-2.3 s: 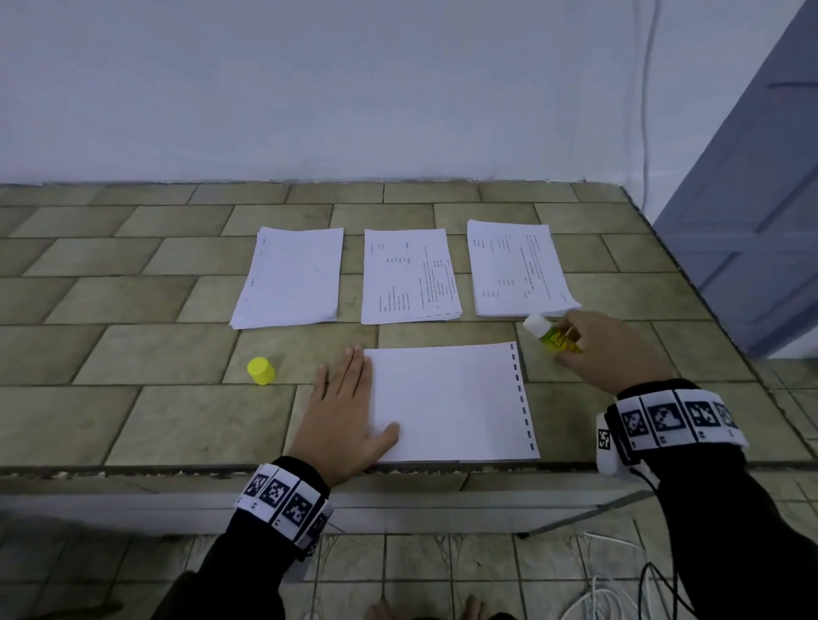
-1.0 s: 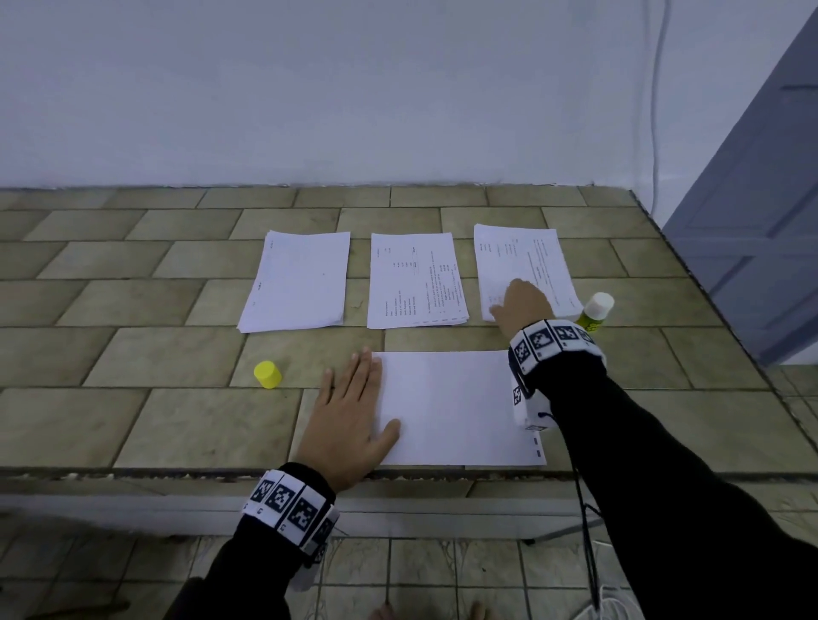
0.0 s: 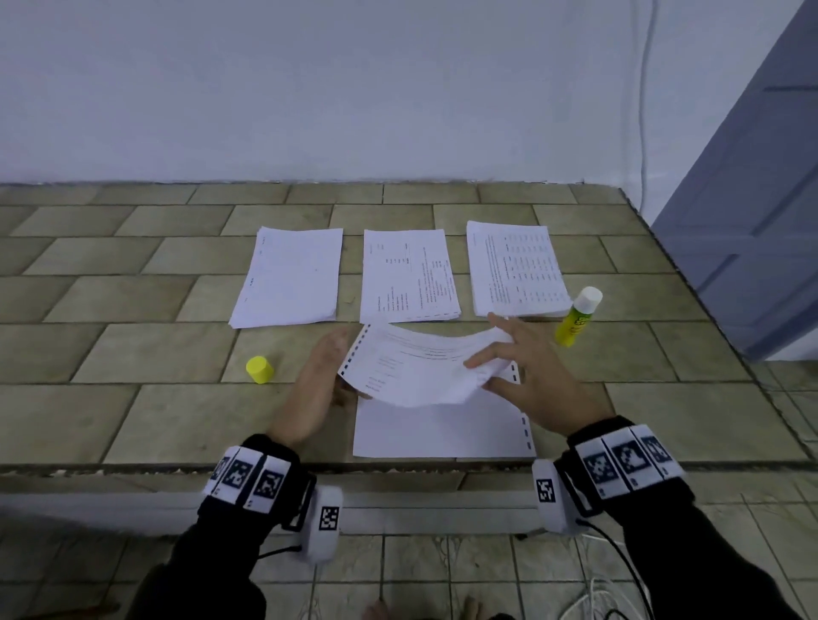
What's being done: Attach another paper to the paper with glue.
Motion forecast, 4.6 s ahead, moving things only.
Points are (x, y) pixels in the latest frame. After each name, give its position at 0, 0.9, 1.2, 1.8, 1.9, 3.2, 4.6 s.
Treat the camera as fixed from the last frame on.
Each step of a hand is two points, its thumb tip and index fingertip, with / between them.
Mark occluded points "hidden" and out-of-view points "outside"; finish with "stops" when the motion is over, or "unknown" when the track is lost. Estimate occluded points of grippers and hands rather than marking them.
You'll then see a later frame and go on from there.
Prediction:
paper sheet printed with a statement: (426, 366) (441, 384) (442, 397) (443, 400) stops
left hand: (350, 338)/(377, 342) (373, 389)/(381, 371) (375, 400)/(381, 377) (376, 411)/(378, 386) (376, 411)/(378, 387) (375, 414)/(372, 370) (385, 389)/(371, 357)
right hand: (473, 380)/(465, 362) (506, 391)/(503, 374) (506, 404)/(503, 385) (512, 417)/(505, 383) (511, 419)/(504, 385) (510, 420)/(504, 385) (404, 392)/(418, 375)

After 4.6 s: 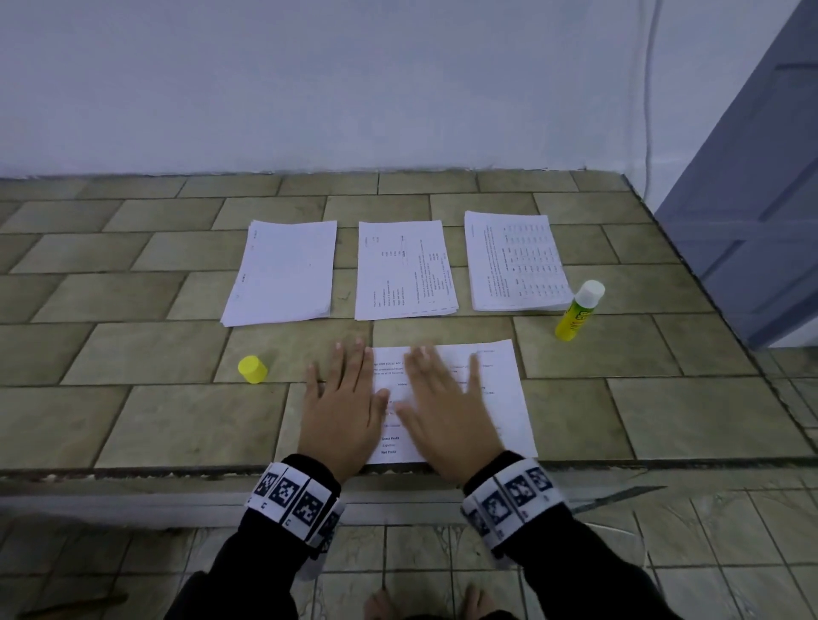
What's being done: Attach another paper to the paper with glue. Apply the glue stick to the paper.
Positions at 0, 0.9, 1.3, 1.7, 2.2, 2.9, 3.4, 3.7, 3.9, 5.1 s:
paper sheet printed with a statement: (442, 400) (442, 400) (442, 400) (442, 400) (450, 382) (401, 269) stops
blank perforated paper sheet: (284, 272) (284, 272) (284, 272) (284, 272) (284, 272) (284, 272) (284, 272) (284, 272) (284, 272) (461, 375)
left hand: (381, 387)/(367, 354) (382, 389)/(368, 357) (382, 388)/(368, 360) (387, 383)/(366, 348) (391, 392)/(350, 343) (391, 390)/(353, 340) (390, 385)/(355, 342) (346, 321)/(337, 331) (312, 278)/(289, 278) (402, 416)/(407, 380)
right hand: (400, 391)/(415, 372) (395, 410)/(413, 375) (489, 373)/(508, 340) (488, 358)/(484, 347) (515, 327)/(511, 333) (452, 286)/(448, 285) (439, 286)/(449, 278) (544, 255)/(578, 220) (570, 279)/(631, 262) (557, 316)/(571, 301)

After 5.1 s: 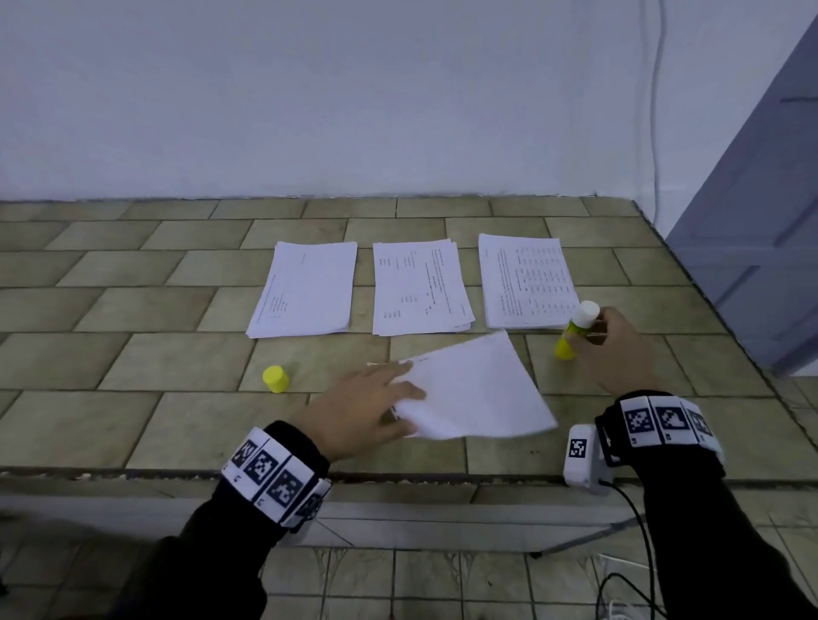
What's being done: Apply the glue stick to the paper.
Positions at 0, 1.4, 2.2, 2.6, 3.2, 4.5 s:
yellow glue stick: (576, 331) (383, 338) (529, 329) (411, 368) (485, 378) (522, 443)
blank perforated paper sheet: (476, 387) (452, 409) stops
left hand: (419, 425)/(423, 393) (403, 404)/(374, 354) (402, 405)/(373, 356) (408, 412)/(378, 356) (415, 422)/(382, 361) (377, 396)/(384, 363)
right hand: (569, 334)/(582, 320) (381, 353)/(385, 325) (521, 346)/(534, 324) (405, 386)/(407, 355) (481, 372)/(495, 382) (503, 440)/(511, 433)

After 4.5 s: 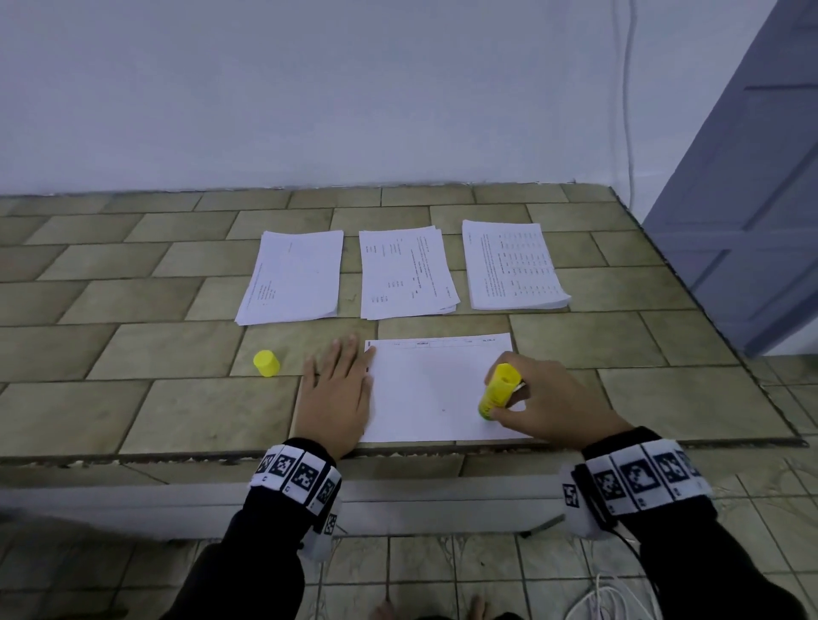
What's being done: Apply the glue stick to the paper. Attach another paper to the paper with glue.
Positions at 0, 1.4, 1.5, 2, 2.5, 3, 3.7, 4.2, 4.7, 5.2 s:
yellow glue stick: (498, 391) (391, 320) (406, 324) (442, 384) (442, 315) (499, 356) (493, 304) (521, 331) (554, 298) (561, 293)
left hand: (366, 376)/(373, 346) (368, 374)/(370, 344) (374, 375)/(369, 342) (394, 393)/(369, 343) (395, 392)/(368, 341) (389, 394)/(375, 348) stops
right hand: (487, 411)/(495, 403) (392, 345)/(393, 322) (406, 353)/(411, 333) (438, 415)/(435, 396) (440, 337)/(448, 331) (493, 391)/(491, 373) (485, 333)/(491, 324) (526, 347)/(524, 330) (550, 316)/(573, 302) (544, 287)/(582, 256)

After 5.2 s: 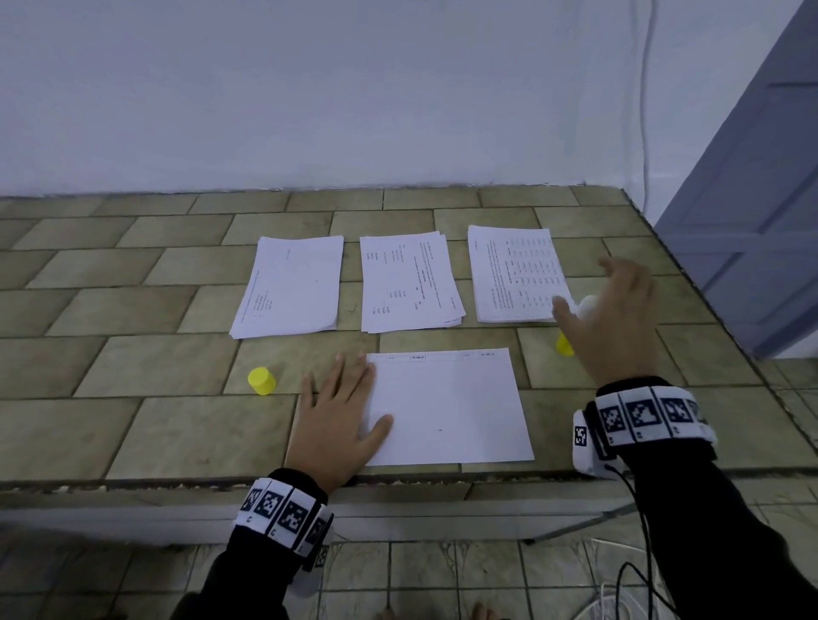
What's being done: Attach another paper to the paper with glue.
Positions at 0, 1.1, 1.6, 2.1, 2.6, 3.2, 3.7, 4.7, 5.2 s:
paper sheet printed with a table: (519, 274) (517, 270) (472, 255) (402, 361) (435, 362) (437, 399) stops
left hand: (388, 415)/(372, 367) (380, 406)/(366, 356) (374, 394)/(359, 349) (339, 358)/(328, 322) (369, 371)/(347, 319) (375, 393)/(385, 377) (375, 405)/(379, 384) (376, 411)/(377, 389) (379, 400)/(375, 370)
right hand: (557, 303)/(598, 270) (505, 283)/(519, 284) (480, 282)/(485, 266) (463, 389)/(444, 366) (499, 366)/(498, 344) (504, 405)/(496, 386) (501, 414)/(496, 389) stops

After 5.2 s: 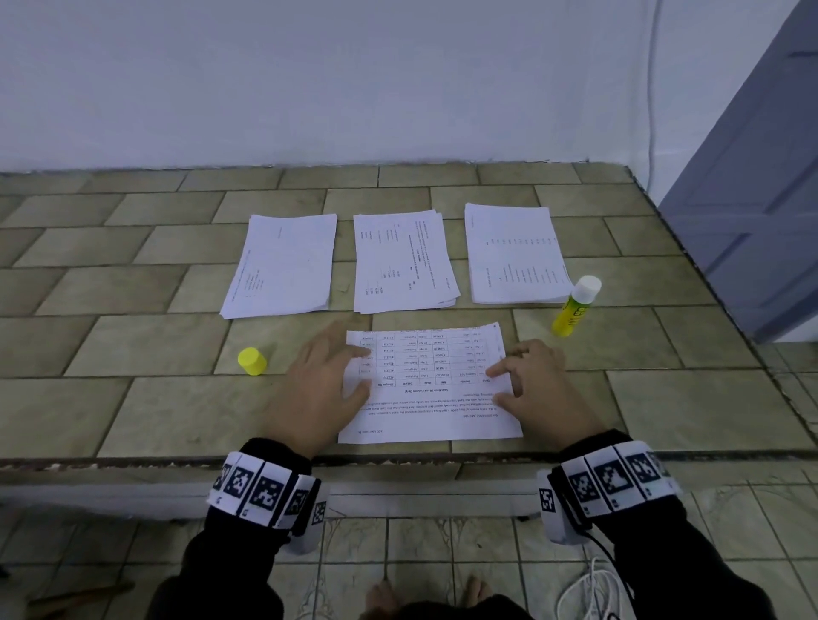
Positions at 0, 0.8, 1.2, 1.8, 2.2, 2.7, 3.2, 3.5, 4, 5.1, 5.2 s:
paper sheet printed with a table: (428, 384) (426, 388) (426, 388) (426, 388) (426, 388) (426, 388) (426, 388) (426, 388) (426, 388) (418, 241) (417, 255)
left hand: (370, 381)/(367, 351) (383, 372)/(374, 335) (383, 372)/(373, 335) (382, 373)/(372, 336) (383, 375)/(370, 334) (389, 384)/(366, 343) (383, 379)/(366, 346) (383, 380)/(366, 345) (387, 380)/(362, 337) (390, 382)/(361, 333) (390, 381)/(364, 339)
right hand: (494, 394)/(486, 370) (444, 372)/(459, 334) (445, 369)/(461, 335) (471, 370)/(487, 327) (458, 366)/(476, 335) (433, 379)/(446, 335) (403, 392)/(405, 348) (427, 388)/(448, 337) (480, 349)/(480, 333) (482, 257)/(481, 247) (469, 267)/(466, 259)

